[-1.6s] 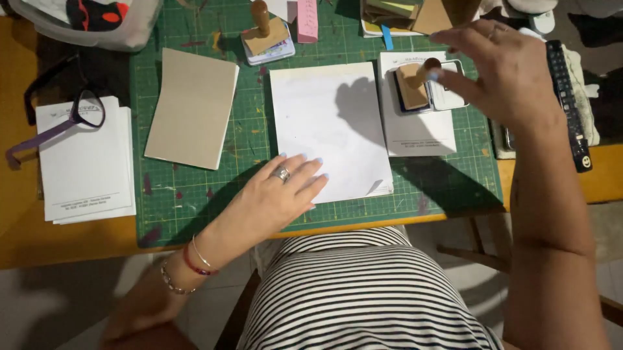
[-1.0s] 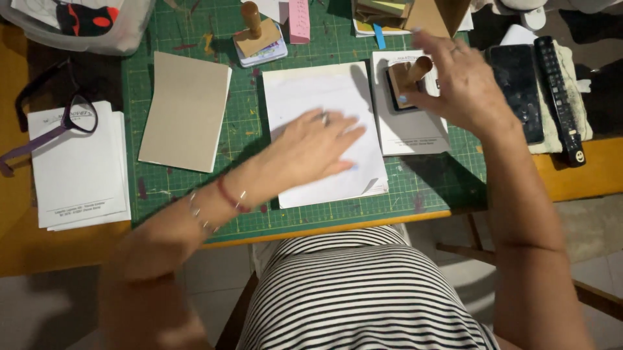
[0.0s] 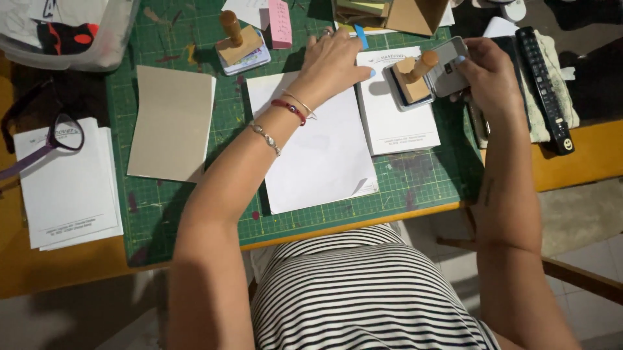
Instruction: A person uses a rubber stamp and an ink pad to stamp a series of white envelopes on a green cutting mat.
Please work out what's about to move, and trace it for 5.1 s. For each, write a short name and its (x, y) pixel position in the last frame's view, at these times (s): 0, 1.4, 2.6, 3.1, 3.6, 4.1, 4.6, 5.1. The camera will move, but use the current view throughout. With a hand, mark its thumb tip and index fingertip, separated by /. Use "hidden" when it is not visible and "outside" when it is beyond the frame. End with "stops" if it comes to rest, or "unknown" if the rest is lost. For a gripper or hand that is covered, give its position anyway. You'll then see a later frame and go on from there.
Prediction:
open ink pad with white lid: (430, 77) (441, 73) (420, 83) (421, 85) (423, 82) (414, 87) stops
white notepad with cardboard back: (65, 185) (65, 185) (65, 185) (62, 172) (142, 175) (182, 146) (234, 106) (296, 130)
left hand: (369, 68)/(356, 57) (397, 124)/(382, 77) (135, 183)/(70, 187) (75, 194)/(79, 169) (103, 173)/(92, 191) (122, 147)/(142, 117) (208, 131)/(206, 97) (272, 142)/(276, 124)
right hand: (460, 59)/(456, 48) (475, 60)/(470, 41) (444, 61)/(451, 42) (441, 62)/(451, 42) (442, 67)/(454, 42) (500, 84)/(490, 71) (302, 202)/(293, 151) (317, 183)/(306, 148)

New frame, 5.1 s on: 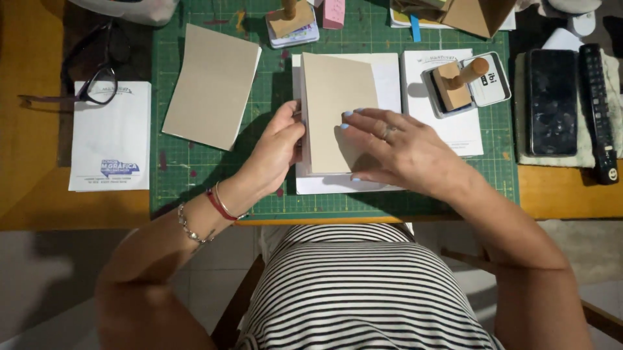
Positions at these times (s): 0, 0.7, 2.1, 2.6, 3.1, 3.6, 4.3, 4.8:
stamped notepad with cardboard back: (212, 87) (212, 87) (215, 92) (185, 128) (164, 113) (146, 89) (163, 92) (142, 80)
purple and black eyeglasses: (97, 71) (97, 71) (97, 71) (97, 71) (86, 60) (69, 46) (56, 61) (55, 53)
left hand: (309, 121)/(315, 104) (288, 137)/(300, 113) unknown
right hand: (351, 169)/(346, 132) (361, 170)/(354, 155) (251, 109)/(251, 112) (221, 153)/(213, 148) (194, 148)/(195, 140) (187, 131)/(182, 90) (203, 93)/(202, 81) (202, 66)/(189, 45)

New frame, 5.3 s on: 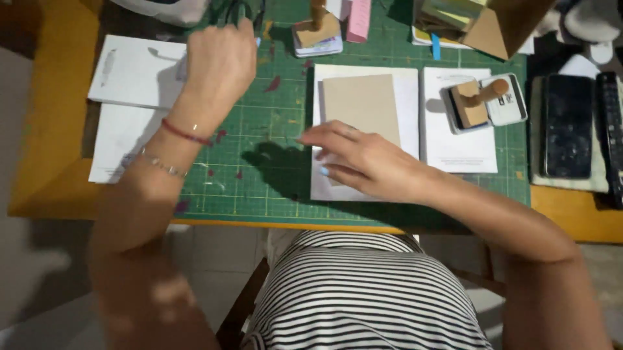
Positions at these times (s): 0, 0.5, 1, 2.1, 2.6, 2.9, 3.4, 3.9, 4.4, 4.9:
small wooden rubber stamp: (475, 101) (475, 101) (475, 101) (463, 90) (465, 91) (468, 91) (468, 92) (467, 91) (461, 92) (466, 88)
white notepad with cardboard back: (360, 117) (360, 117) (363, 126) (386, 127) (391, 124) (383, 109) (385, 109) (388, 103) stops
purple and black eyeglasses: (240, 16) (248, 14) (267, 13) stops
left hand: (246, 39)/(238, 42) (251, 42)/(229, 26) (367, 185)/(374, 124) (352, 197)/(376, 121) (375, 181)/(393, 132) (381, 170)/(387, 121) (376, 160)/(384, 122) (379, 132)/(378, 131) (357, 136)/(389, 140) (348, 128)/(388, 134)
right hand: (324, 167)/(301, 140) (481, 159)/(473, 135) (481, 98)/(546, 64) (461, 89)/(468, 78) (458, 89)/(468, 74) (465, 84)/(473, 70) (465, 84)/(474, 72) (467, 86)/(471, 71) (465, 83)/(477, 77) (458, 83)/(481, 72)

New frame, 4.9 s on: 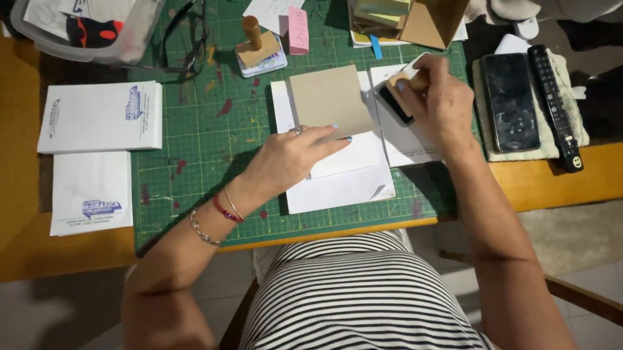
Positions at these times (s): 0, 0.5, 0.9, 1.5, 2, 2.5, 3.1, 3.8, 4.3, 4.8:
small wooden rubber stamp: (409, 87) (405, 88) (411, 122) (349, 141) (341, 146) (333, 145) (425, 102) (405, 92) stops
left hand: (305, 143)/(344, 142) (310, 138)/(341, 135) (312, 136)/(340, 131) (307, 126)/(335, 115) (308, 129)/(335, 118) (311, 131)/(336, 123) (314, 132)/(339, 124) (340, 183)/(337, 164) (334, 209)/(351, 188) (269, 109)/(272, 96)
right hand: (402, 83)/(421, 69) (402, 82)/(415, 68) (423, 114)/(431, 102) (360, 139)/(346, 122) (352, 145)/(341, 128) (349, 143)/(342, 135) (439, 90)/(452, 80) (404, 82)/(419, 77) (418, 79)/(439, 46) (241, 46)/(234, 21)

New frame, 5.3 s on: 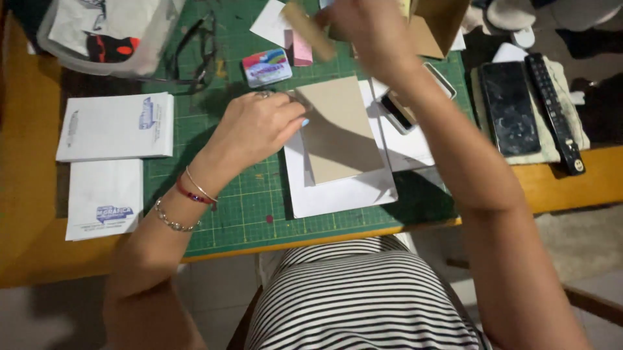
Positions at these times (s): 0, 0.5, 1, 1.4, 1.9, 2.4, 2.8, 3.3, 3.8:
small wooden rubber stamp: (401, 103) (419, 98) (301, 29) (266, 50) (267, 50) (264, 56) stops
wide wooden rubber stamp: (313, 29) (501, 53) (474, 64) (450, 82) (449, 82) (419, 91) (413, 95) (404, 96) (401, 99)
left hand: (302, 120)/(302, 111) (412, 97)/(425, 60) (282, 8)/(269, 18) (273, 34)/(249, 30) (277, 25)/outside (347, 167)/(351, 133) (346, 151)/(345, 151) (332, 151)/(353, 146) (345, 172)/(354, 144)
right hand: (329, 16)/(326, 28) (506, 26)/(477, 45) (499, 33)/(502, 30) (462, 58)/(452, 58) (451, 64)/(443, 62) (424, 82)/(425, 69) (416, 88)/(423, 77) (405, 90)/(418, 86) (407, 89)/(418, 85)

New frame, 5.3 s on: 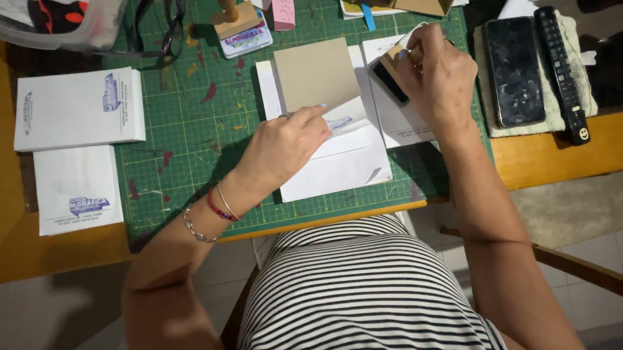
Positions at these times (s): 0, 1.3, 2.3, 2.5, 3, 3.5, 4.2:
wide wooden rubber stamp: (400, 65) (375, 109) (331, 128) (330, 128) (404, 59) (400, 66) (398, 66)
left hand: (328, 132)/(318, 131) (297, 104)/(331, 87) (295, 99)/(322, 79) (294, 102)/(322, 83) (300, 110)/(330, 103) (300, 112)/(330, 102) (325, 158)/(337, 121)
right hand: (416, 51)/(416, 47) (384, 100)/(391, 89) (334, 124)/(337, 114) (333, 120)/(338, 110) (408, 43)/(424, 41) (412, 48)/(418, 47) (413, 51)/(417, 46)

